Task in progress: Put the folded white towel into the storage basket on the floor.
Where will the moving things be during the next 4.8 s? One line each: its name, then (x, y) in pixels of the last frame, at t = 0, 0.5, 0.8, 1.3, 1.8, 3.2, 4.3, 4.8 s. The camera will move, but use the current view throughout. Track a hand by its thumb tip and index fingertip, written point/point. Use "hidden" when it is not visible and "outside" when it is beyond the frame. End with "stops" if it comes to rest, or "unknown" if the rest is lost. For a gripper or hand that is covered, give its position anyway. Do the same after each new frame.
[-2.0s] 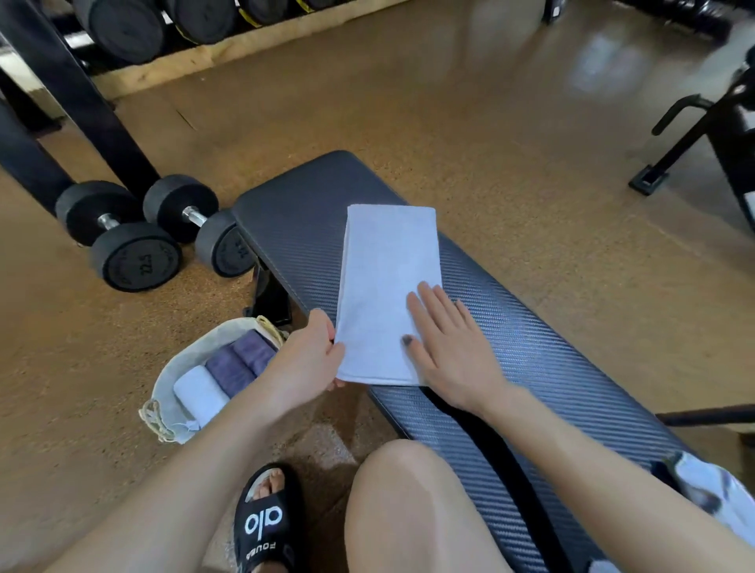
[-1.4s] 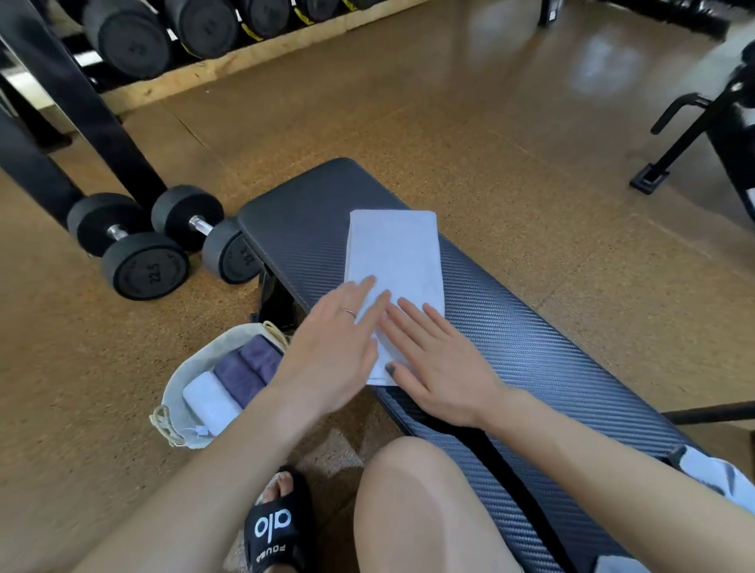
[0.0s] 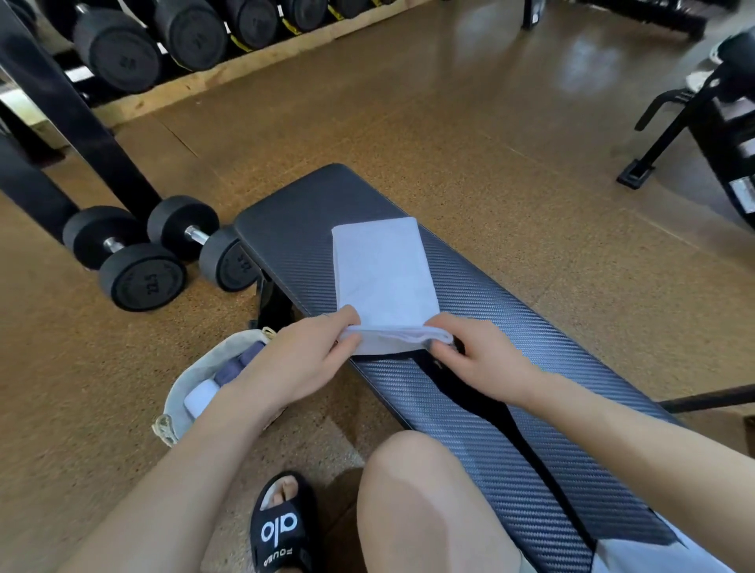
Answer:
folded white towel: (385, 287) (383, 286) (382, 284) (381, 284) (381, 282) (373, 291) (377, 303) (360, 308)
left hand: (358, 332)/(351, 337) (369, 344)/(366, 308) (351, 310)/(353, 314) (350, 306)/(339, 327) (370, 329)/(377, 318) (349, 298)/(331, 305) (345, 311)/(343, 299) (324, 293)/(309, 308)
right hand: (430, 340)/(430, 347) (425, 303)/(437, 325) (425, 287)/(438, 310) (425, 293)/(438, 314) (424, 293)/(429, 301) (408, 273)/(431, 279) (407, 287)/(406, 282) (379, 271)/(403, 281)

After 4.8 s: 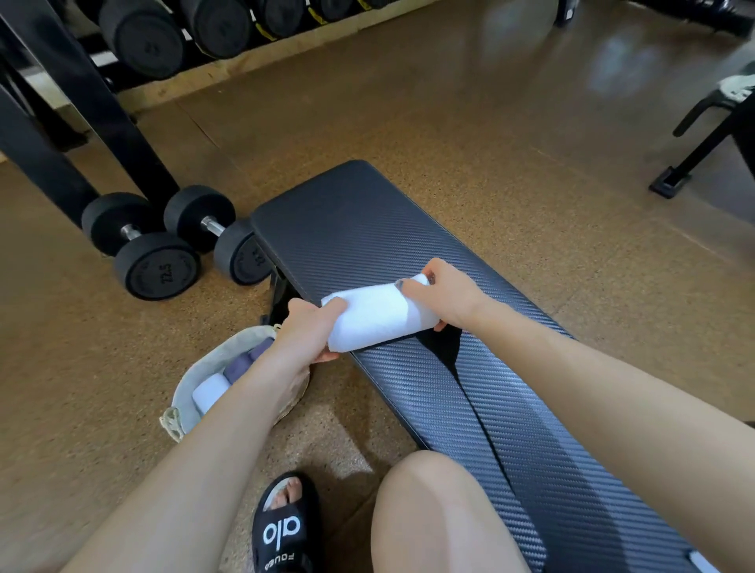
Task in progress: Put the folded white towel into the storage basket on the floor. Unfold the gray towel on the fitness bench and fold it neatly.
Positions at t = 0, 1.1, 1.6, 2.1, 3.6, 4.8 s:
folded white towel: (377, 314) (233, 372) (259, 367) (263, 364) (248, 360) (248, 360)
gray towel: (703, 564) hidden hidden hidden outside outside
left hand: (341, 297)/(324, 311) (217, 341)/(208, 327) (250, 381)/(235, 355) (265, 369)/(248, 349) outside (598, 452)/(644, 423)
right hand: (400, 277)/(424, 288) (235, 381)/(237, 380) (257, 368)/(266, 372) (273, 378)/(267, 364) outside (675, 527)/(647, 455)

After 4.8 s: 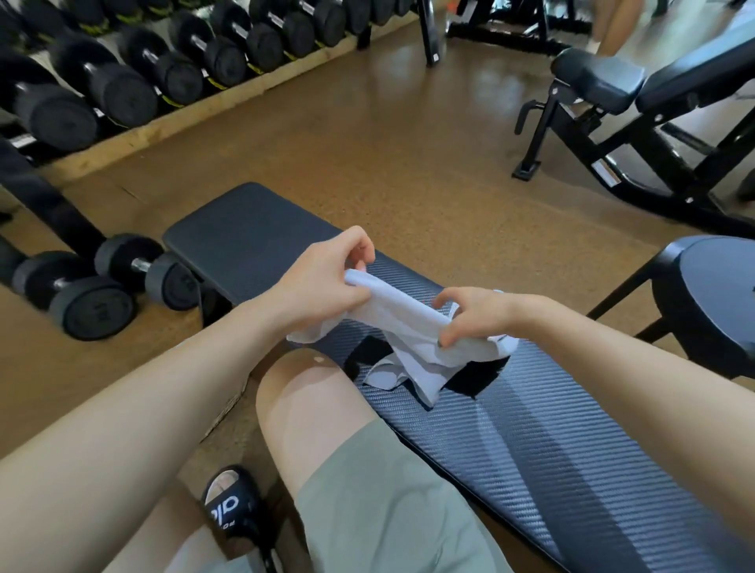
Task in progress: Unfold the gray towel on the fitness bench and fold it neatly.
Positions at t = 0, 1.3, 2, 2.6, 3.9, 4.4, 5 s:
gray towel: (413, 337) (401, 341) (389, 259) (405, 276) (365, 329) (330, 303) (328, 292)
left hand: (355, 290)/(369, 264) (395, 310)/(392, 307) (295, 199)/(311, 183) (270, 257)/(286, 250) (224, 289)/(222, 287) (211, 271)/(198, 260) (408, 396)/(411, 377)
right hand: (438, 343)/(433, 315) (408, 316)/(409, 314) (468, 198)/(484, 215) (411, 338)/(430, 346) (336, 219)/(324, 219) (319, 211)/(314, 194) (448, 326)/(460, 312)

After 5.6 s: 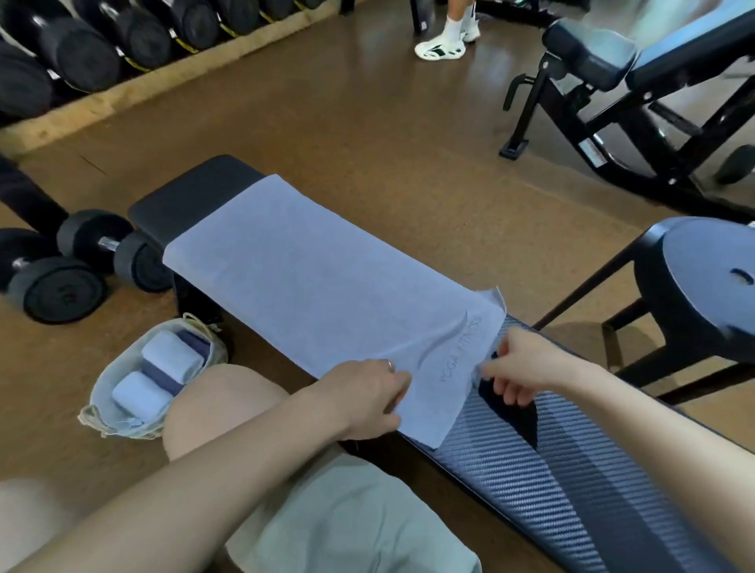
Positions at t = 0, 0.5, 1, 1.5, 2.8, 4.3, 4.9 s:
gray towel: (336, 295) (342, 294) (343, 299) (337, 300) (324, 300) (384, 320) (396, 337)
left hand: (399, 407)/(394, 395) (443, 439)/(435, 427) (432, 448)/(426, 446) (395, 430)/(420, 373) (194, 251)/(177, 232) (381, 391)/(372, 384) (343, 337)/(333, 329)
right hand: (483, 375)/(498, 375) (514, 299)/(512, 296) (509, 307)/(508, 295) (459, 299)/(471, 281) (262, 205)/(268, 190) (483, 259)/(470, 263) (472, 268)/(461, 261)

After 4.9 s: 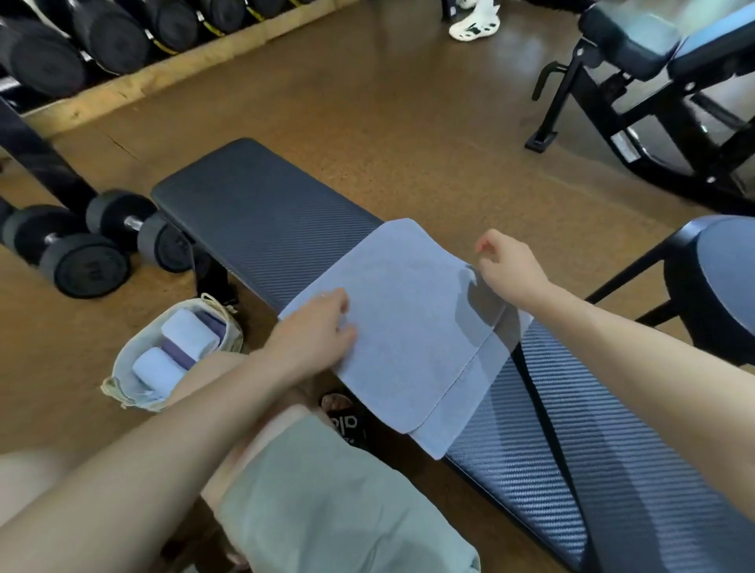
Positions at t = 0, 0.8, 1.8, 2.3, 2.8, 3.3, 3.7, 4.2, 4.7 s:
gray towel: (407, 325) (374, 298) (368, 285) (369, 290) (373, 292) (374, 295) (375, 296) (349, 263) (336, 257)
left hand: (354, 323)/(344, 314) (265, 255)/(261, 261) (360, 349)/(356, 344) (375, 379)/(383, 362) (371, 375)/(388, 372) (397, 397)/(377, 390) (366, 404)/(368, 392) (267, 282)/(271, 282) (272, 269)/(259, 279)
right hand: (489, 260)/(478, 252) (390, 205)/(397, 192) (475, 258)/(486, 268) (475, 281)/(486, 285) (480, 279)/(484, 280) (486, 283)/(483, 286) (487, 285)/(486, 283) (451, 199)/(454, 198) (453, 191)/(453, 185)

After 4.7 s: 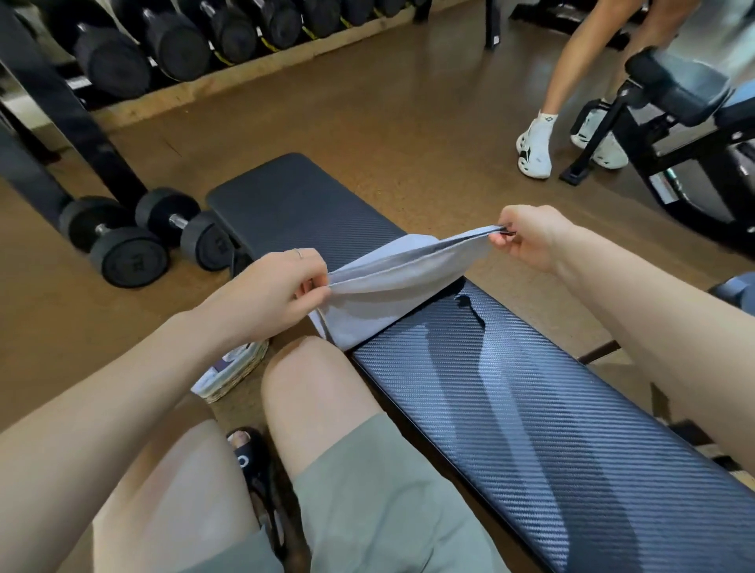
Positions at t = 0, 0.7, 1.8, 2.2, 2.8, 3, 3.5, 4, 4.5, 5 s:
gray towel: (389, 284) (370, 258) (358, 257) (356, 257) (359, 253) (357, 249) (345, 201) (355, 177) (362, 203) (353, 267)
left hand: (330, 289)/(318, 298) (271, 241)/(277, 242) (235, 224)/(270, 216) (233, 227)/(256, 228) (246, 223)/(251, 218) (244, 226)/(249, 218) (191, 162)/(213, 150) (212, 105)/(236, 101) (257, 198)/(269, 199) (236, 279)/(250, 280)
right hand: (501, 227)/(503, 222) (482, 225)/(474, 208) (471, 215)/(438, 223) (465, 212)/(461, 213) (473, 207)/(474, 193) (468, 195)/(467, 192) (475, 112)/(468, 112) (482, 92)/(474, 93) (450, 243)/(448, 240) (380, 364)/(382, 357)

